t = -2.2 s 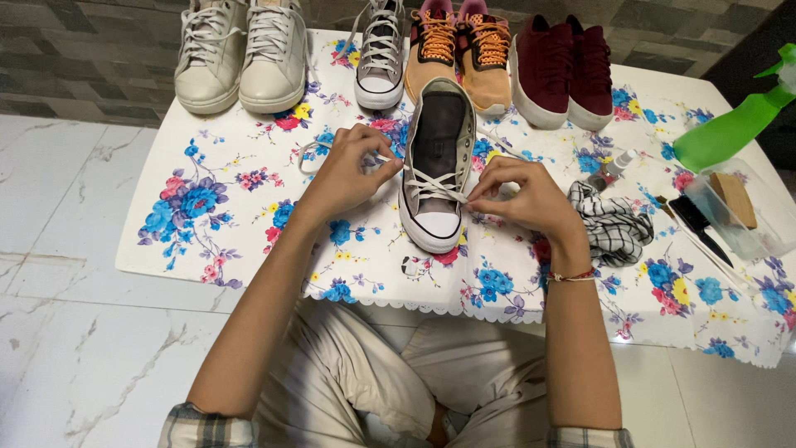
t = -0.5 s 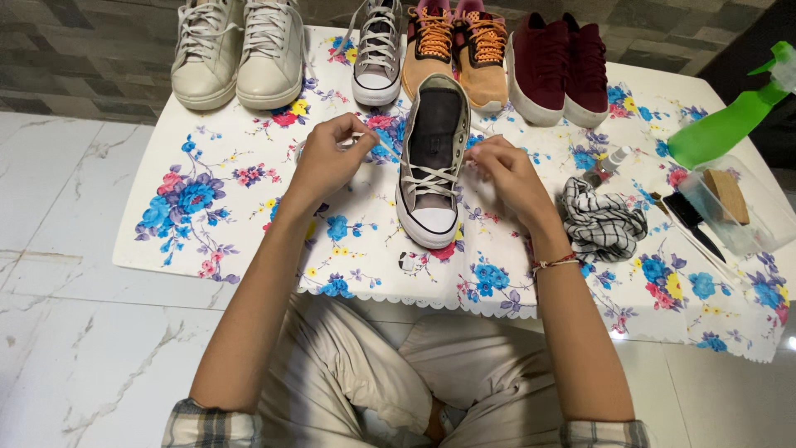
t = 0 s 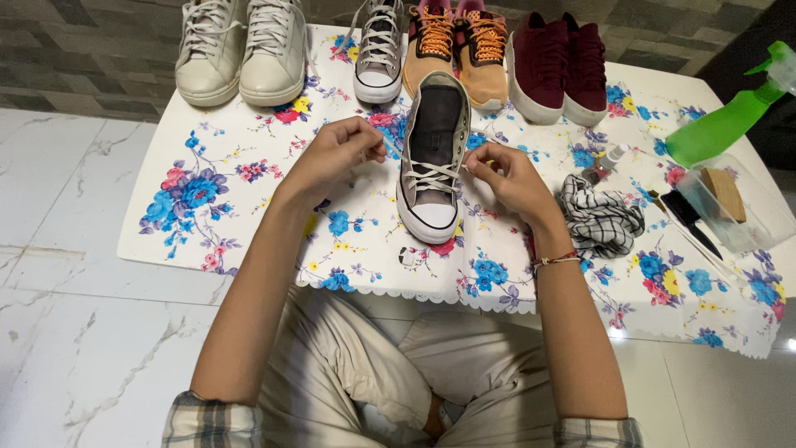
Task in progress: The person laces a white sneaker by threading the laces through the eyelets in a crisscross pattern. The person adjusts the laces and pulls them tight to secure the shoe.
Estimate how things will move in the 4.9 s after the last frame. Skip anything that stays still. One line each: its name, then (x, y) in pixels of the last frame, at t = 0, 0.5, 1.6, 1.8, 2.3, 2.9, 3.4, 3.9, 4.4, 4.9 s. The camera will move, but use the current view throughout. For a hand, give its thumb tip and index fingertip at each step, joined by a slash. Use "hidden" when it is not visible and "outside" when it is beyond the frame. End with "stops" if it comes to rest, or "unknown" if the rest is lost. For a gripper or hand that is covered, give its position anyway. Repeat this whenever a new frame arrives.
white shoelace: (432, 175) (432, 175) (431, 171) (432, 170) (431, 171) (433, 172) (432, 170) (426, 179) (422, 182) (417, 183)
left hand: (378, 137)/(387, 143) (357, 129)/(365, 140) (352, 129)/(358, 143) (350, 104)/(352, 128) (320, 90)/(331, 124) (418, 150)/(408, 148) (420, 149)/(407, 149) (405, 156)/(400, 157) (406, 163)/(402, 161) (399, 157)/(403, 156)
right hand: (470, 164)/(466, 167) (491, 158)/(483, 163) (503, 154)/(491, 157) (530, 128)/(516, 130) (527, 149)/(529, 146) (538, 102)/(547, 95) (473, 115)/(482, 91) (445, 150)/(445, 134) (418, 151)/(415, 145) (415, 153)/(414, 149)

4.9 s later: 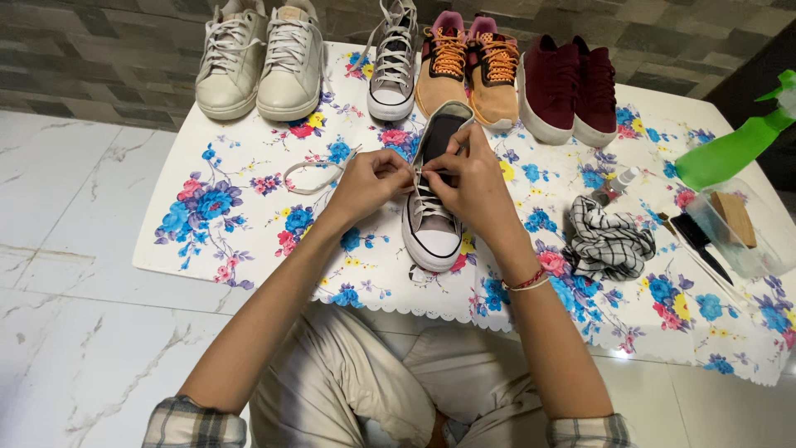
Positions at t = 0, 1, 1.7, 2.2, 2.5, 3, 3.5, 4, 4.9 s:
left hand: (412, 174)/(416, 173) (412, 175)/(415, 173) (362, 142)/(365, 143) (369, 143)/(358, 136) (413, 167)/(410, 180) (404, 160)/(403, 163) (342, 120)/(345, 123) (331, 118)/(335, 119) (333, 147)/(337, 140)
right hand: (428, 171)/(427, 168) (457, 153)/(466, 157) (479, 157)/(475, 158) stops

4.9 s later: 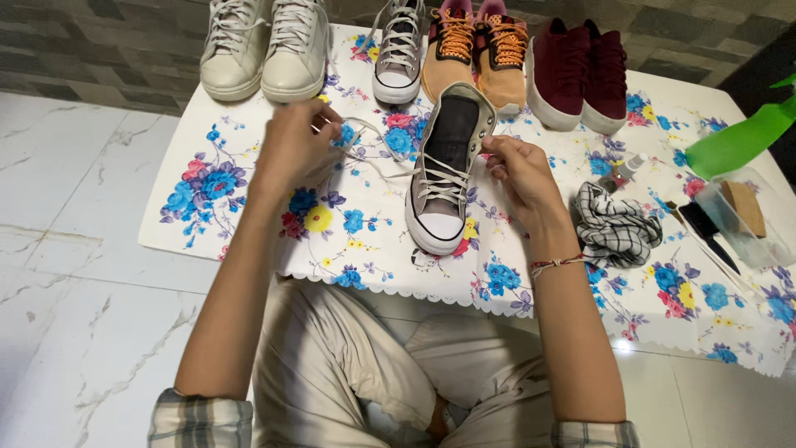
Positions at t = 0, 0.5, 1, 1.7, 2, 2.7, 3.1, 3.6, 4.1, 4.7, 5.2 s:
white shoelace: (442, 179) (442, 179) (442, 180) (443, 180) (444, 179) (450, 183) (450, 186) (455, 189) (446, 180) stops
left hand: (337, 129)/(341, 122) (339, 168)/(340, 160) (342, 189)/(348, 180) (394, 157)/(394, 152) (432, 139)/(434, 132) (460, 155)/(466, 150) (461, 159)/(460, 158) (467, 164)/(459, 165) (463, 135)/(453, 131) (434, 133)/(424, 117) (437, 133)/(427, 119)
right hand: (486, 140)/(480, 144) (485, 142)/(480, 145) (486, 141)/(479, 144) (474, 147)/(475, 145) (472, 148)/(476, 147) (479, 156)/(480, 162) (481, 162)/(482, 168) (483, 156)/(483, 164) (485, 163)/(480, 153) (559, 151)/(542, 143) (505, 146)/(493, 136)

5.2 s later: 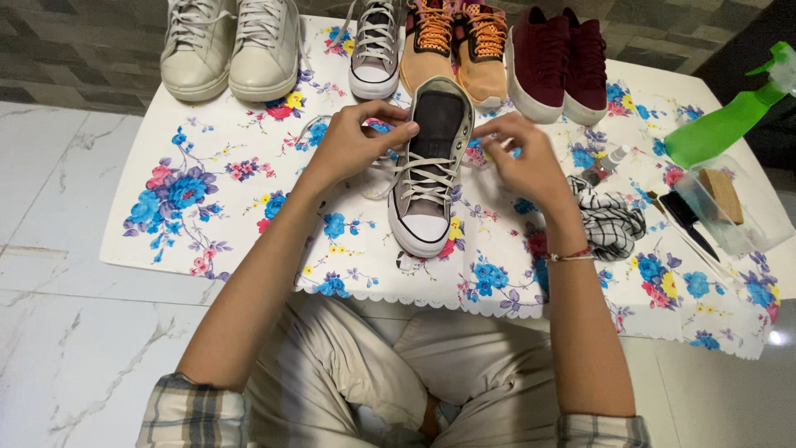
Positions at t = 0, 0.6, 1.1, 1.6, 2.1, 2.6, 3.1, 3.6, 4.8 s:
left hand: (419, 131)/(408, 116) (419, 128)/(409, 116) (412, 127)/(407, 122) (413, 128)/(407, 123) (414, 127)/(408, 122) (413, 126)/(408, 122) (405, 123)/(406, 124) (308, 96)/(304, 102) (344, 95)/(354, 93)
right hand: (489, 142)/(477, 131) (480, 143)/(481, 144) (529, 130)/(526, 133) (489, 141)/(481, 132) (490, 140)/(493, 141) (512, 132)/(510, 132) (506, 139)/(504, 140) (511, 137)/(503, 141) (516, 133)/(503, 141)

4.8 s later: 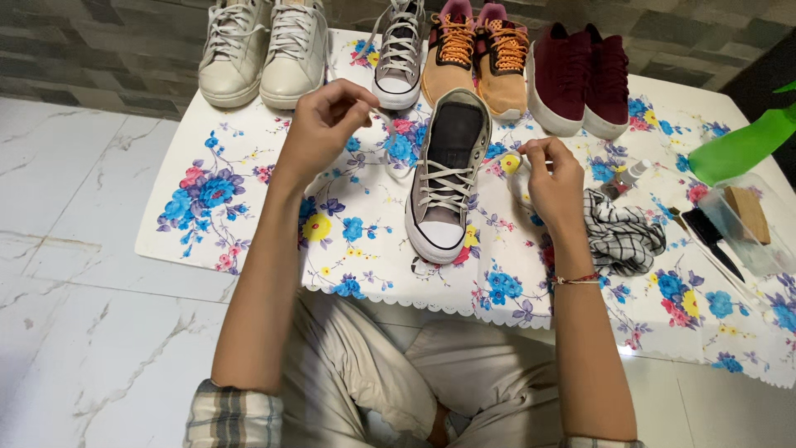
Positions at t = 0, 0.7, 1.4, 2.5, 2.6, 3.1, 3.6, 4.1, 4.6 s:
white shoelace: (445, 185) (445, 185) (447, 189) (458, 196) (457, 195) (450, 192) (446, 181) stops
left hand: (367, 106)/(377, 104) (418, 138)/(432, 135) (445, 154)/(452, 145) (469, 155)/(467, 155) (468, 156)/(466, 156) (476, 147)/(465, 145) (434, 120)/(434, 98) stops
right hand: (534, 146)/(520, 153) (498, 146)/(494, 142) (479, 149)/(480, 153) (487, 158)/(482, 158) (483, 161)/(482, 159) (501, 149)/(495, 146) (580, 132)/(575, 130) (597, 134)/(595, 134) (556, 134)/(554, 135)

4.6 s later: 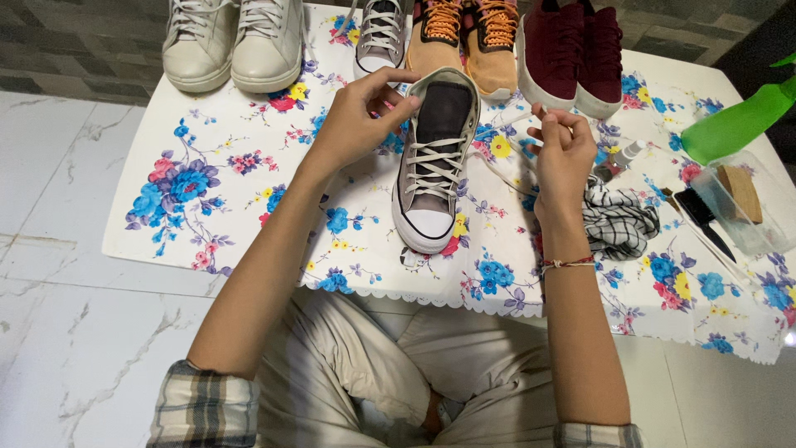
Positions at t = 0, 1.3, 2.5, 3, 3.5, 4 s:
white shoelace: (437, 164) (434, 164) (424, 164) (420, 163) (420, 163) (435, 158)
left hand: (417, 102)/(421, 81) (410, 103)/(410, 102) (398, 130)/(399, 133) (399, 130)/(401, 133) (401, 131)/(405, 129) (408, 133)/(409, 128)
right hand: (549, 114)/(546, 115) (535, 130)/(529, 127) (428, 121)/(429, 119) (419, 125)/(422, 121) (418, 126)/(420, 124) (457, 114)/(451, 107)

